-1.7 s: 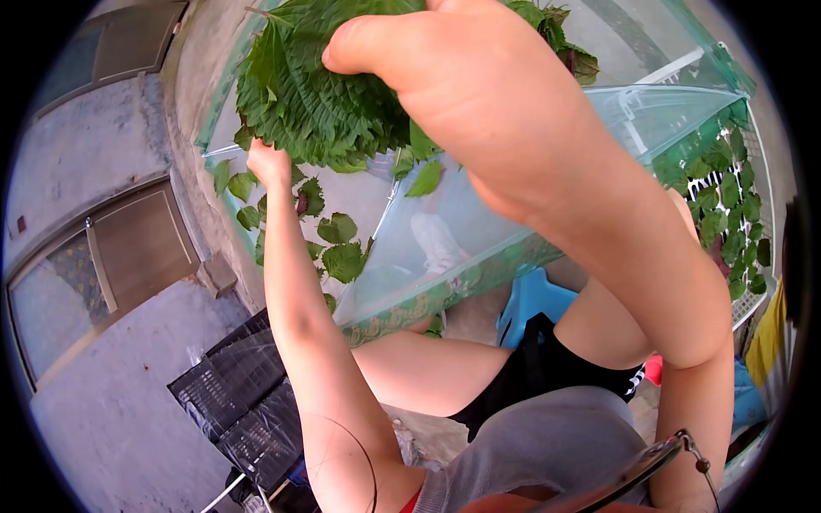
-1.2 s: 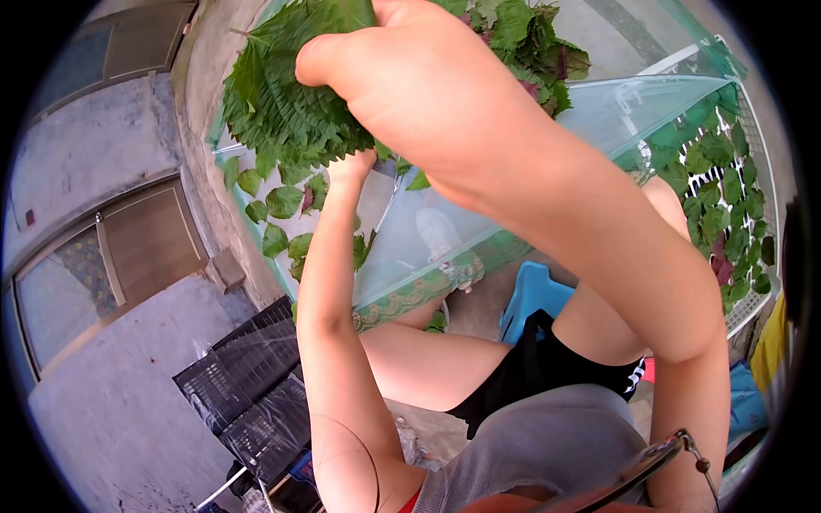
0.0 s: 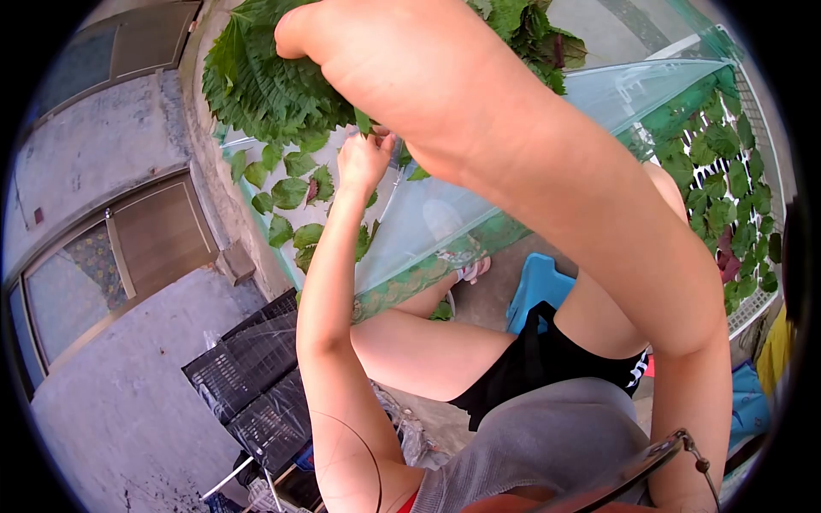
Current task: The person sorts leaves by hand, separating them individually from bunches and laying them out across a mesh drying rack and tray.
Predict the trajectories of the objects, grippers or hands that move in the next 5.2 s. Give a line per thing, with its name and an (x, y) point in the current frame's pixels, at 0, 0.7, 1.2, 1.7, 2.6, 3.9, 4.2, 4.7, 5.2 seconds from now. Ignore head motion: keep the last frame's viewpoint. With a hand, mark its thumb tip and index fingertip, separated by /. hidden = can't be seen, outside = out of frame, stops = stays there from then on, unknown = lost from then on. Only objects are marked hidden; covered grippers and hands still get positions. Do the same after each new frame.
stack of green leaves: (276, 74) (305, 45) (302, 32) (310, 30) (288, 87) (287, 106) (289, 99) (289, 94) (292, 93)
small green leaf with purple underside: hidden hidden hidden hidden (346, 163) (362, 256) (368, 204) (389, 194) (383, 195)
left hand: (392, 140)/(385, 137) (346, 126)/(346, 129) (325, 122)/(312, 126) (376, 73)/(371, 70) (349, 175)/(343, 171) (361, 228)/(352, 235) (370, 192)/(347, 175) (381, 195)/(380, 185) (380, 177)/(375, 171)
right hand: outside/(287, 41) outside/(305, 30) outside/(316, 20) outside/(336, 6) (313, 11)/(306, 54) (295, 28)/(305, 77) (304, 27)/(311, 71) (315, 31)/(318, 63) (325, 43)/(326, 64)

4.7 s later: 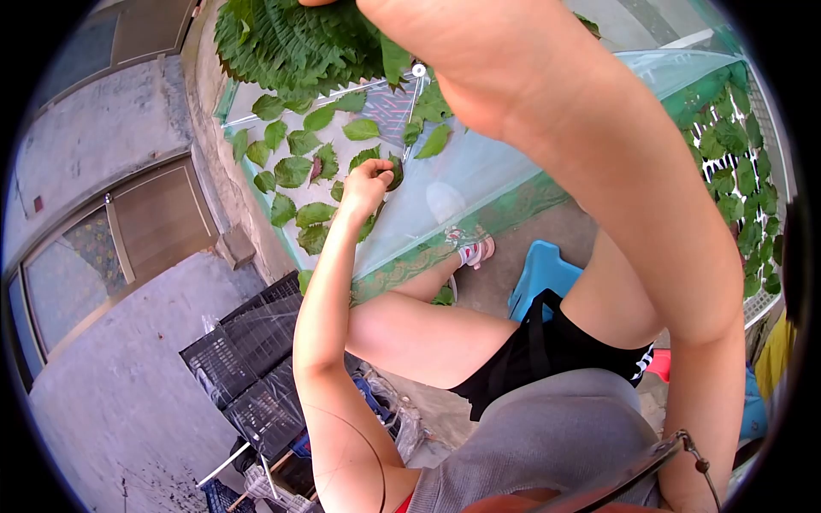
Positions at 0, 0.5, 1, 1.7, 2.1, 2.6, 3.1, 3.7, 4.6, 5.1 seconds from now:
stack of green leaves: (298, 36) (301, 34) (302, 14) outside outside outside outside outside (344, 183) (353, 185)
left hand: (386, 173)/(385, 163) (385, 154)/(380, 148) (433, 108)/(420, 103) (342, 85)/(337, 75) (319, 77)/(308, 75) (308, 88)/(307, 86) (361, 114)/(356, 117) (346, 83)/(335, 77) (326, 190)/(321, 164) (327, 192)/(326, 172)
right hand: outside/(331, 6) outside/(340, 6) outside/(348, 4) outside outside outside outside outside (340, 185)/(335, 155) (347, 176)/(347, 151)

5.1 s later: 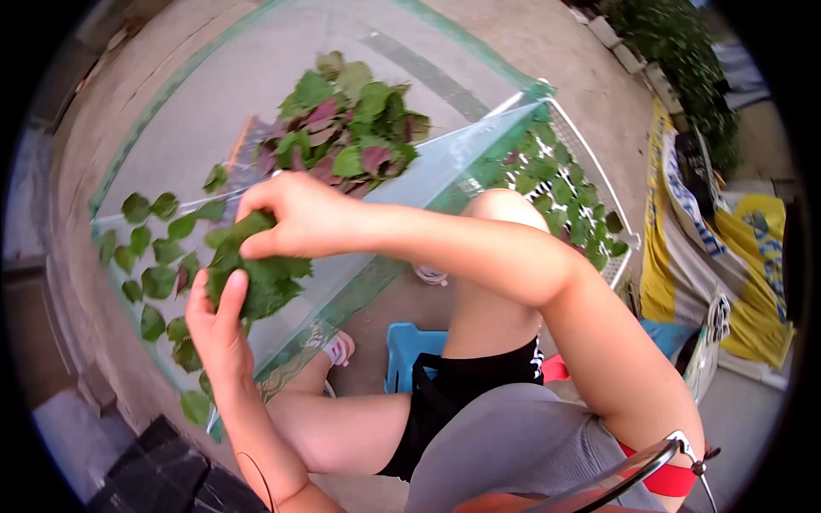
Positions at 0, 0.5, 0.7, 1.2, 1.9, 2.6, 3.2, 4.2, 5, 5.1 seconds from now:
stack of green leaves: (257, 267) (314, 164) (587, 75) (585, 222) (568, 281) (596, 273) (579, 279) hidden hidden hidden
bunch of purple and green leaves: hidden hidden hidden hidden hidden hidden hidden (399, 129) (359, 121) (325, 122)
left hand: (234, 274)/(227, 257) (259, 284)/(236, 242) (276, 274)/(261, 238) (286, 263)/(270, 234) (291, 254)/(278, 228) (282, 253)/(271, 227) (282, 254)/(270, 227) (345, 295)/(349, 282) (339, 311)/(331, 303) (339, 309)/(324, 294)
right hand: (254, 256)/(250, 235) (326, 142)/(316, 109) (607, 76)/(593, 56) (593, 219)/(593, 215) (574, 274)/(576, 270) (604, 268)/(604, 265) (585, 273)/(587, 272) (547, 149)/(547, 128) (384, 112)/(365, 103) (364, 120)/(333, 112)

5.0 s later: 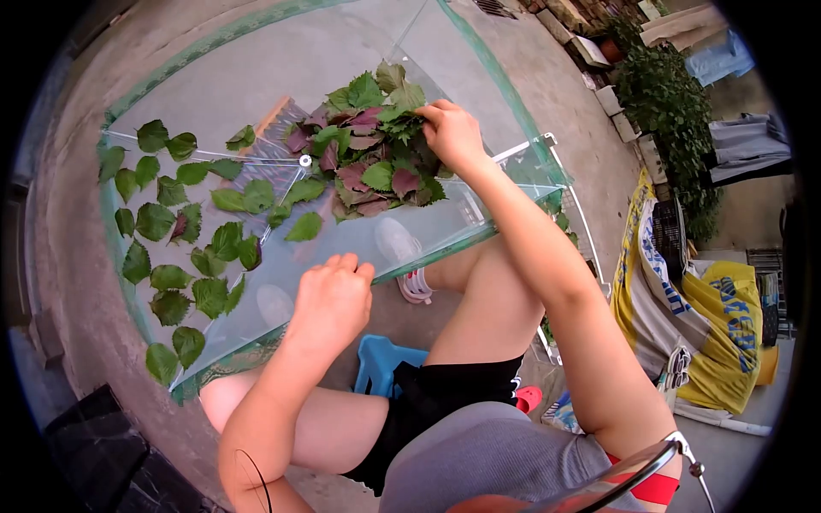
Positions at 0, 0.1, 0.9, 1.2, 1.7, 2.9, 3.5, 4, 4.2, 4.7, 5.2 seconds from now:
bunch of purple and green leaves: (405, 131) (391, 120) (321, 198) (344, 209) (371, 212) (352, 181) (336, 186) (333, 180) (330, 168) (336, 155) (327, 169)
green leaf: hidden hidden hidden hidden (323, 203) (240, 199) (223, 125) stops
green leaf: hidden hidden hidden hidden hidden hidden hidden hidden hidden (313, 147) (209, 105)
left hand: (367, 291)/(361, 283) (377, 285)/(360, 270) (307, 233)/(288, 211) (330, 241)/(304, 212) (314, 232)/(318, 223) (236, 217)/(238, 203) (214, 126)/(207, 113) (208, 113)/(198, 108) (239, 98)/(239, 103) (286, 138)/(282, 138) (196, 109)/(190, 110)
right hand: (433, 129)/(418, 116) (428, 128)/(408, 113) (349, 185)/(337, 162) (357, 193)/(344, 180) (369, 179)/(338, 179) (340, 156)/(332, 162) (342, 163)/(336, 153) (352, 184)/(334, 145) (354, 172)/(339, 134) (336, 143)/(326, 121) (343, 169)/(331, 137)

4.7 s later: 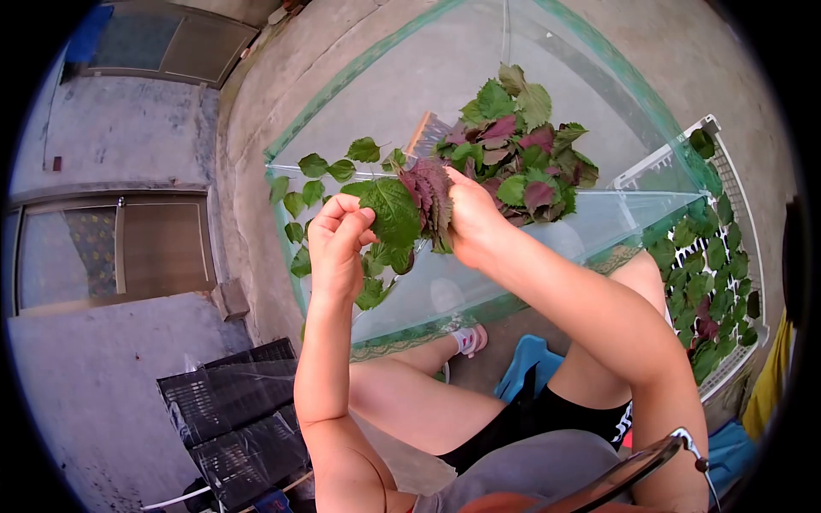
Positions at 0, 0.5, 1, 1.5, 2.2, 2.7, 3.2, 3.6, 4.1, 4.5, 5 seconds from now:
bunch of purple and green leaves: (430, 199) (431, 207) (447, 205) (437, 200) (415, 205) (400, 209) (400, 208) (428, 193) (420, 207) (419, 203) (394, 230)
green leaf: (389, 209) (341, 147) (330, 132) stops
green leaf: hidden hidden hidden hidden hidden hidden (375, 212) (343, 184) (286, 157) (281, 167) (281, 167)
left hand: (362, 208)/(360, 208) (329, 153)/(326, 153) (322, 140)/(323, 141) (340, 153)/(349, 149) (372, 214)/(372, 195) (376, 223)/(352, 201) (376, 225)/(354, 199) (323, 185)/(314, 175) (276, 162)/(272, 161) (263, 176)/(257, 177) (378, 235)/(393, 223)
right hand: (424, 191)/(414, 170) (444, 208)/(429, 178) (462, 207)/(441, 178) (453, 199)/(437, 169) (428, 195)/(413, 180) (406, 208)/(388, 175) (386, 223)/(377, 214) (423, 198)/(408, 193) (415, 211)/(403, 211) (414, 206)/(404, 207) (396, 250)/(390, 215)

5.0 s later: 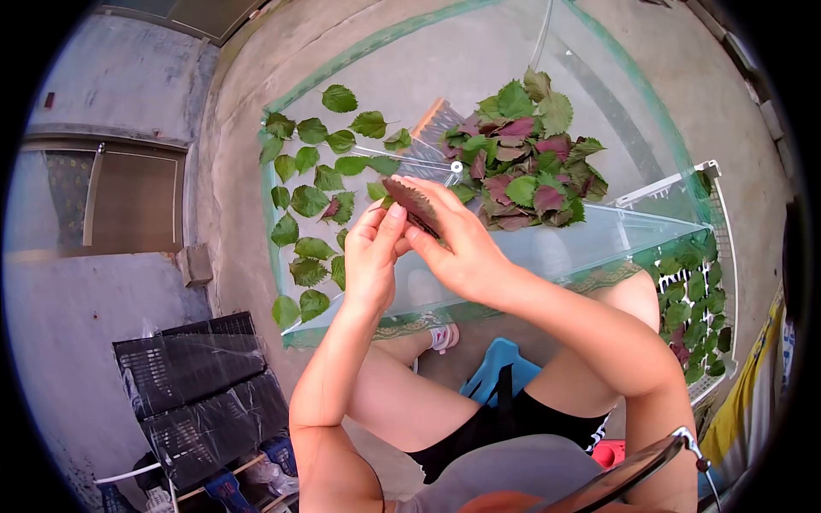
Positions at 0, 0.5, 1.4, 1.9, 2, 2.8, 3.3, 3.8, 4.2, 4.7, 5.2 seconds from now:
bunch of purple and green leaves: (413, 205) (421, 194) (420, 199) (416, 214) (419, 216) (443, 169) (443, 173) (437, 173) (438, 172) (412, 202) (431, 188)
green leaf: hidden hidden hidden hidden hidden (356, 298) (341, 308) (345, 303) (345, 303) hidden hidden
large serrated green leaf: hidden (405, 226) (387, 236) (406, 256) (406, 257) (436, 210) (440, 217) (435, 216) (436, 217) (413, 240) (387, 263)
left hand: (395, 207)/(410, 199) (373, 215)/(393, 197) (377, 231)/(356, 206) (391, 234)/(382, 216) (389, 233)/(381, 219) (356, 290)/(353, 284) (336, 299)/(334, 304) (344, 280)/(331, 284) (363, 283)/(359, 276) (365, 228)/(405, 222) (375, 258)/(369, 227)
right hand: (415, 226)/(411, 188) (427, 191)/(415, 196) (422, 187)/(412, 183) (417, 207)/(404, 201) (417, 209)/(405, 202) (443, 166)/(441, 171) (442, 169)/(444, 177) (437, 171)/(437, 177) (437, 171)/(435, 175) (414, 211)/(407, 206) (429, 189)/(422, 182)

